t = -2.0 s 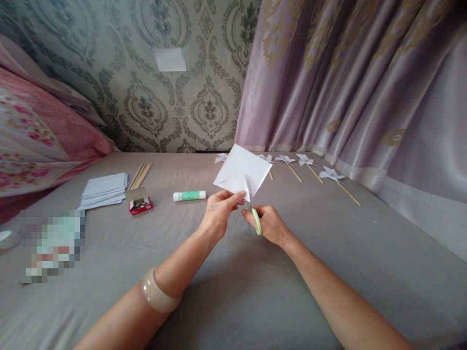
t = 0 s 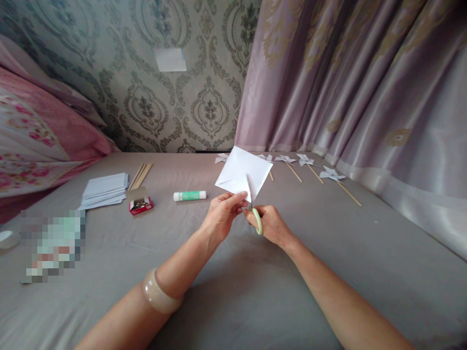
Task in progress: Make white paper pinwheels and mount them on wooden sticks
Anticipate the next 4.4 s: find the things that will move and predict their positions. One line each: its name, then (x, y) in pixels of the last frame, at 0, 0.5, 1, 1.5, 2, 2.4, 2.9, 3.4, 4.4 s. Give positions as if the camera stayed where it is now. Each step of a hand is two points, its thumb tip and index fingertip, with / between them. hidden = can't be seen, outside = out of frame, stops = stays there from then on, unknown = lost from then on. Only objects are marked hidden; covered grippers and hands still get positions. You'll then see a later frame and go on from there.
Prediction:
white paper square with corner slits: (244, 174) (222, 168) (247, 190) (248, 188) (249, 181) (229, 164) (236, 169) stops
scissors with light green handles: (253, 210) (249, 217) (281, 189) (278, 191) (280, 192) (252, 210) (249, 214) stops
left hand: (249, 194)/(242, 200) (232, 184)/(225, 188) (236, 199)/(239, 199) (236, 193)/(233, 196) (251, 201)/(246, 204) (235, 185)/(228, 191) (240, 188)/(234, 193) stops
right hand: (246, 214)/(257, 224) (243, 222)/(252, 228) (264, 193)/(269, 199) (264, 196)/(267, 200) (262, 194)/(264, 200) (243, 210)/(252, 223) (237, 217)/(250, 228) (236, 217)/(251, 229) (239, 217)/(254, 227)

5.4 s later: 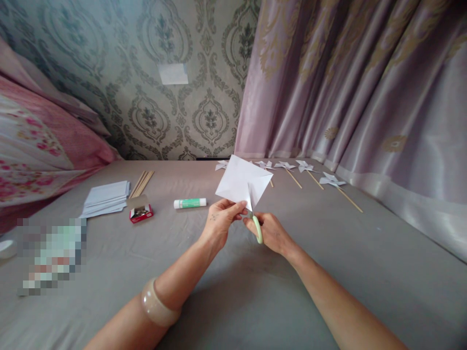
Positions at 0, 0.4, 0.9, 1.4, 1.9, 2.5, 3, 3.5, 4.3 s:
white paper square with corner slits: (244, 182) (242, 182) (242, 183) (238, 187) (241, 198) (232, 194) (230, 194) (238, 196) (245, 214)
scissors with light green handles: (253, 218) (253, 217) (252, 217) (247, 221) (258, 256) (320, 259) (332, 256) (337, 247) (337, 247)
left hand: (249, 203)/(243, 208) (248, 203)/(242, 207) (245, 200)/(240, 204) (241, 200)/(237, 205) (235, 202)/(233, 201) (234, 204)/(226, 208) (234, 209)/(228, 207) (239, 211)/(234, 205) (236, 221)/(231, 213)
right hand: (245, 221)/(251, 232) (246, 222)/(256, 232) (246, 222)/(257, 231) (242, 224)/(255, 233) (251, 258)/(273, 264) (311, 260)/(339, 269) (335, 269)/(358, 277) (254, 210)/(256, 212) (257, 218)/(255, 214)

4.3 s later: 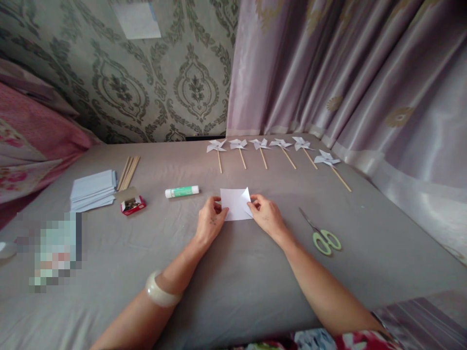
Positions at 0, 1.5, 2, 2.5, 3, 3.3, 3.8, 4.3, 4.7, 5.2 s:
green and white glue stick: (182, 192) (182, 192) (185, 192) (199, 186) (227, 194) (233, 199) (257, 189) (239, 194) stops
left hand: (228, 209)/(224, 201) (209, 198)/(209, 193) (184, 199)/(186, 186) (201, 193)/(200, 183) (229, 205)/(226, 190) (234, 205)/(228, 196) (228, 215)/(233, 214) (231, 224)/(234, 224) (233, 223)/(234, 224) (233, 224)/(239, 213)
right hand: (249, 204)/(248, 199) (246, 208)/(238, 202) (247, 210)/(237, 208) (248, 206)/(238, 203) (242, 209)/(238, 198) (235, 211)/(236, 199) (259, 186)/(262, 186) (235, 193)/(238, 189) (231, 196)/(234, 191) (232, 196)/(236, 194)

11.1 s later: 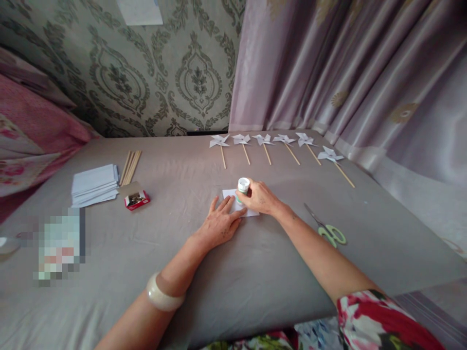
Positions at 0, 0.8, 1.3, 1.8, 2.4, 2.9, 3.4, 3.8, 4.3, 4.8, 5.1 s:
green and white glue stick: (242, 190) (254, 167) (235, 161) (187, 175) (145, 187) (153, 187) stops
left hand: (239, 220)/(246, 211) (248, 191)/(242, 178) (249, 176)/(240, 170) unknown
right hand: (237, 192)/(239, 190) (271, 169)/(262, 174) (274, 172)/(266, 183) (262, 199)/(262, 199) (256, 204)/(256, 204) (247, 219)/(247, 214) (248, 216)/(248, 218) (249, 216)/(249, 221) (249, 216)/(248, 221) (251, 215)/(250, 221) (255, 215)/(252, 221)

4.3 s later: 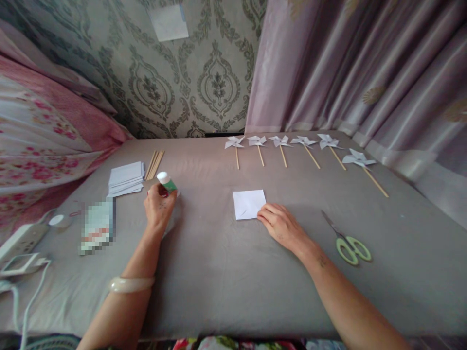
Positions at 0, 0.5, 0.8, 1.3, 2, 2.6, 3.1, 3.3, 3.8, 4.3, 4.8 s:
left hand: (175, 191)/(168, 188) (222, 209)/(223, 207) (249, 224)/(248, 222) (246, 218)/(248, 220) (247, 219)/(248, 222) (248, 221)/(250, 220) (248, 220)/(251, 216) (248, 220)/(252, 217) (247, 219)/(253, 215) (249, 218)/(253, 213) (239, 215)/(248, 204)

